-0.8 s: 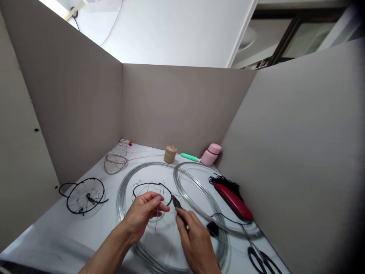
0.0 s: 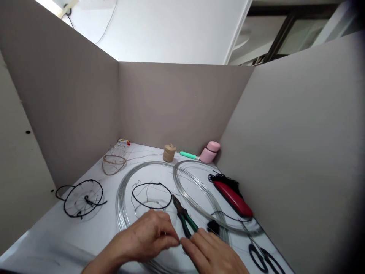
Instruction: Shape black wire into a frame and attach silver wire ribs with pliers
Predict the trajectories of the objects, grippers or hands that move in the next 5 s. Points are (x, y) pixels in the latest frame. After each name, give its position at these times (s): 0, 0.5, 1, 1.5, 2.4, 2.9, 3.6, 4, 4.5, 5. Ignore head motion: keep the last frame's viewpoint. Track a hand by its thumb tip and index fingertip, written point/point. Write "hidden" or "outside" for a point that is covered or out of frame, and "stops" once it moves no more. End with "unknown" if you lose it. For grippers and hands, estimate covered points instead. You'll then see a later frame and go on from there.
black-rimmed wire frame with silver ribs: (152, 199) (152, 199) (152, 196) (153, 205) (149, 206) (153, 200) (152, 191) (149, 191) stops
short silver wire piece: hidden hidden hidden (187, 217) (169, 232) (165, 230) (168, 221) (155, 204) (151, 202) (148, 198)
left hand: (175, 232)/(180, 237) (154, 205)/(159, 204) (165, 205)/(164, 207) (147, 216)/(152, 219) (153, 222)/(153, 220) (151, 213)/(152, 217) (147, 196)/(150, 199) (146, 191)/(147, 192) (145, 187)/(143, 194) (141, 185)/(141, 192)

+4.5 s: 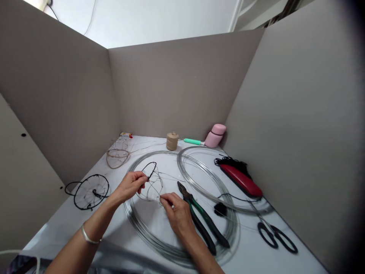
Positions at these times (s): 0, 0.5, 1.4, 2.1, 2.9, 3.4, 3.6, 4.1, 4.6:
black-rimmed wire frame with silver ribs: (151, 183) (151, 181) (152, 181) (166, 173) (156, 181) (157, 184) (156, 185) (155, 186) (151, 182)
short silver wire piece: (156, 191) (153, 188) (154, 188) (162, 187) (156, 199) (157, 197) (154, 195) (156, 198) (158, 192)
left hand: (148, 178)/(147, 184) (144, 176)/(145, 183) (147, 175)/(148, 183) (150, 178)/(153, 183) (149, 191)/(152, 197) (149, 182)/(150, 189) (147, 182)/(147, 188) (148, 185)/(148, 192) (144, 181)/(145, 187)
right hand: (162, 199)/(159, 202) (159, 198)/(158, 196) (158, 196)/(156, 197) (172, 197)/(166, 197) (160, 204)/(155, 208) (163, 205)/(162, 210) (163, 206)/(161, 207) (164, 205)/(165, 212) (178, 197)/(172, 196)

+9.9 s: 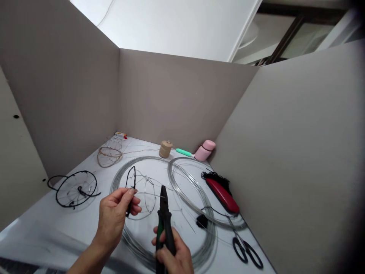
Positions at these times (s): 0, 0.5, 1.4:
green-handled pliers: (165, 222) (168, 211) (175, 208)
right hand: (163, 250)/(160, 241) (164, 223)/(164, 221) (169, 222)/(169, 212)

